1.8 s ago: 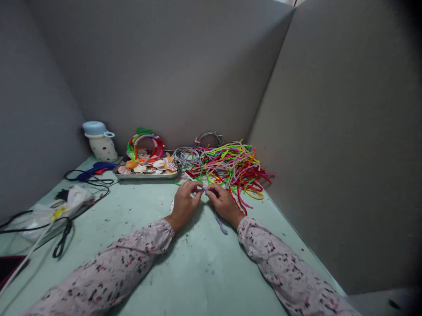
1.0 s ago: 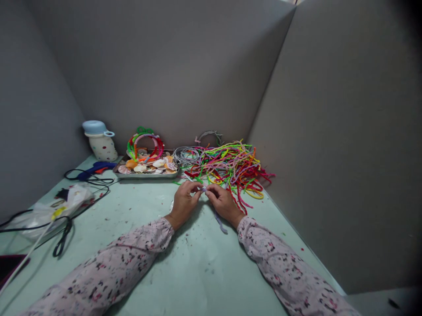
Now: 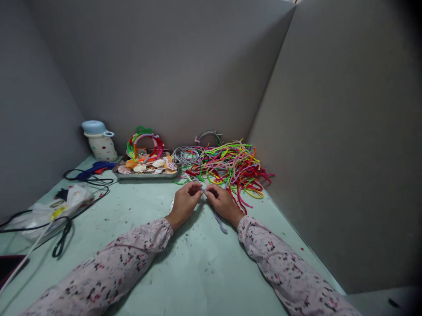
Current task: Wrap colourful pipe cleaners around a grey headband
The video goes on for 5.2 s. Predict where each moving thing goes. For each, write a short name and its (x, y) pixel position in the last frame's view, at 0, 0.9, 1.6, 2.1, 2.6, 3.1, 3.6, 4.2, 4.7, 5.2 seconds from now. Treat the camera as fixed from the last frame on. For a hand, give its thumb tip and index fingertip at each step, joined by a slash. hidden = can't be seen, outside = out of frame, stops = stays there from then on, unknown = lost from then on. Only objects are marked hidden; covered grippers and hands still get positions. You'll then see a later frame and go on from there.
left hand: (202, 191)/(203, 187) (204, 190)/(200, 191) (203, 191)/(203, 193) (203, 190)/(202, 195) stops

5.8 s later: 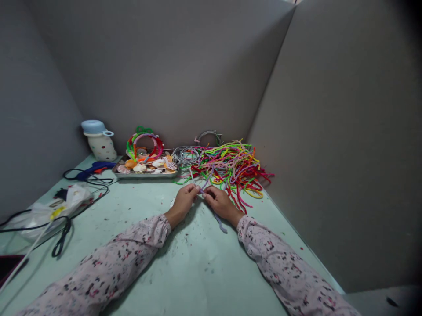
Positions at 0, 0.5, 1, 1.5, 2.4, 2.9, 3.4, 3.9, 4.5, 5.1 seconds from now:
left hand: (200, 187)/(198, 195) (200, 187)/(197, 195) (200, 187)/(197, 196) (200, 187)/(197, 195) (201, 187)/(197, 196) (200, 187)/(198, 195) (201, 187)/(199, 195) (200, 187)/(198, 195) (199, 187)/(199, 189) (199, 191)/(204, 188)

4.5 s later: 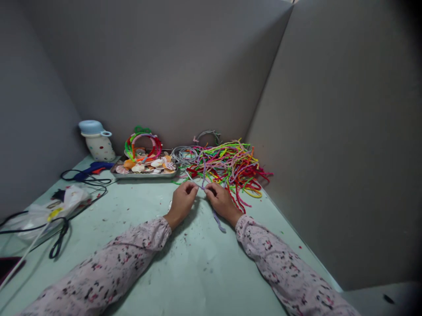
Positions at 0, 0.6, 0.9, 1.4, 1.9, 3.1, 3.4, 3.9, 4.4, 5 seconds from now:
lavender pipe cleaner: (203, 183) (201, 182) (200, 183) (200, 185) (200, 186) (199, 188) (199, 188) (198, 189) (195, 192) (192, 190)

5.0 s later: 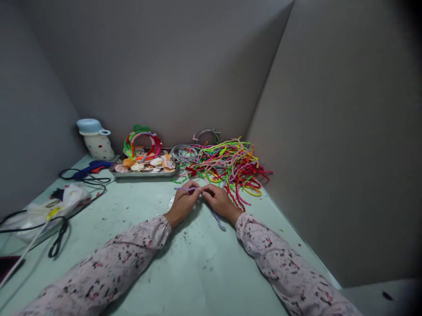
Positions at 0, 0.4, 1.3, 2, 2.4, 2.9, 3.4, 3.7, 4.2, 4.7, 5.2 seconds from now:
lavender pipe cleaner: (192, 189) (197, 187) (191, 192) (193, 191) (193, 188) (189, 189) (189, 188) (189, 188) (190, 187) (194, 186) (195, 197)
left hand: (201, 188)/(200, 191) (199, 189)/(201, 188) (201, 187)/(199, 190) (201, 188)/(199, 188) (204, 189)/(199, 200) (201, 187)/(198, 199) (200, 188)/(198, 199) (201, 187)/(198, 194) (202, 188)/(199, 192) (200, 185)/(200, 187) (203, 185)/(200, 192)

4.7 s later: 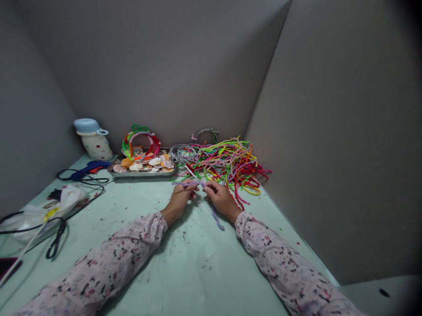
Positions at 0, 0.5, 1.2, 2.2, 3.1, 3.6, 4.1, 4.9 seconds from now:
lavender pipe cleaner: (193, 185) (194, 196) (199, 192) (199, 190) (200, 187) stops

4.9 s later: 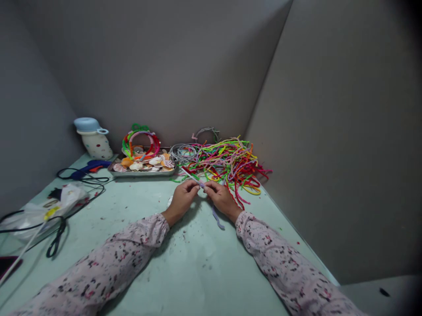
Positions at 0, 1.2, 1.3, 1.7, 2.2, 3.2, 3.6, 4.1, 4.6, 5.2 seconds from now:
left hand: (200, 187)/(202, 190) (200, 187)/(201, 188) (200, 187)/(201, 188) (199, 186)/(201, 187) (199, 187)/(200, 188) (199, 186)/(200, 190) (199, 186)/(200, 190) (199, 187)/(200, 191) (200, 187)/(198, 193) (198, 185)/(195, 195)

